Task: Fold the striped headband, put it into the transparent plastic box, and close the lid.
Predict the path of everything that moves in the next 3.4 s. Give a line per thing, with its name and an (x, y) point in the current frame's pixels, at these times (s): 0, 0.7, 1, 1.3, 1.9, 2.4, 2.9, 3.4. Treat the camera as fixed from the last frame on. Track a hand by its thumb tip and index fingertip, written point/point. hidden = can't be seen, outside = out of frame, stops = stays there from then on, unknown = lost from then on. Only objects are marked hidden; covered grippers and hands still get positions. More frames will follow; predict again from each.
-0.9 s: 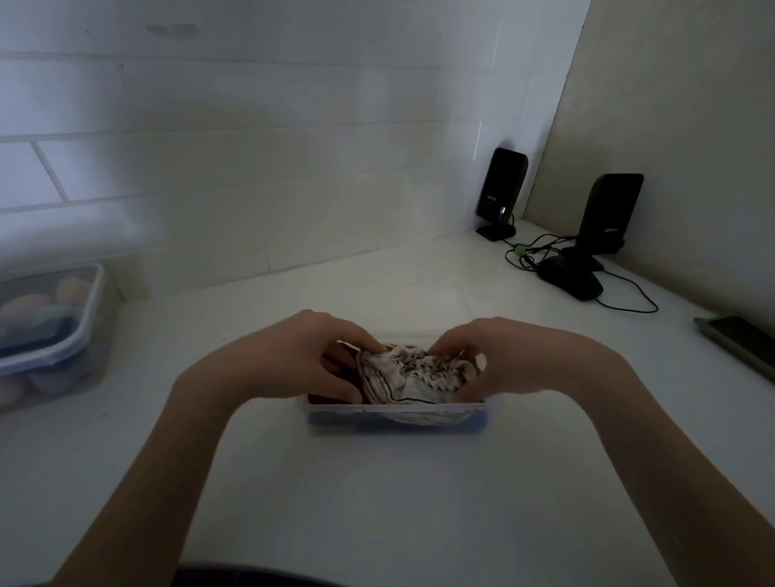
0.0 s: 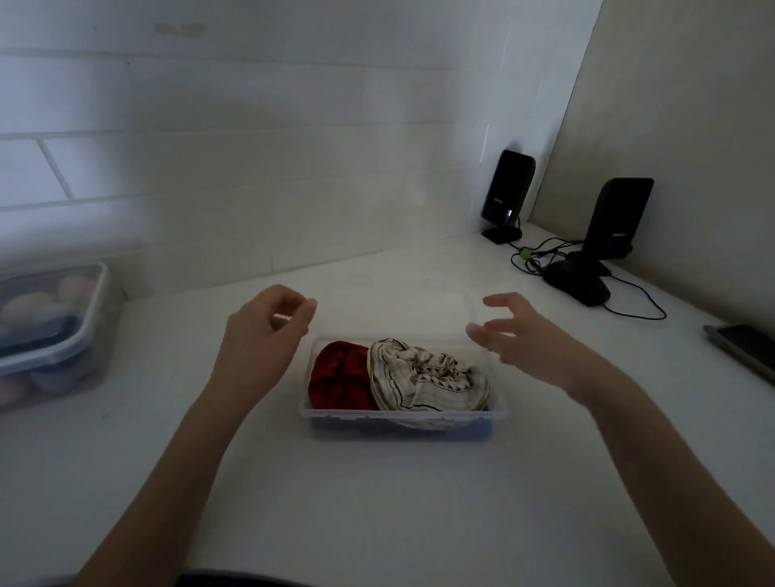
transparent plastic box with hinged lid: (403, 393) (391, 415) (389, 417) (389, 412) (390, 375) (395, 368) (308, 315) (191, 289)
white striped headband: (426, 379) (426, 379) (426, 379) (426, 379) (401, 381) (405, 374) (281, 309) (169, 271)
left hand: (314, 297)/(313, 309) (277, 288)/(332, 340) (335, 400)/(354, 365) (336, 410)/(351, 353) (335, 431)/(346, 340) (351, 408)/(341, 320) (256, 343)/(271, 319) (228, 340)/(203, 283)
right hand: (462, 326)/(474, 304) (494, 301)/(461, 341) (453, 395)/(434, 363) (454, 394)/(433, 345) (433, 412)/(433, 341) (427, 398)/(435, 342) (344, 319)/(334, 288) (248, 292)/(236, 266)

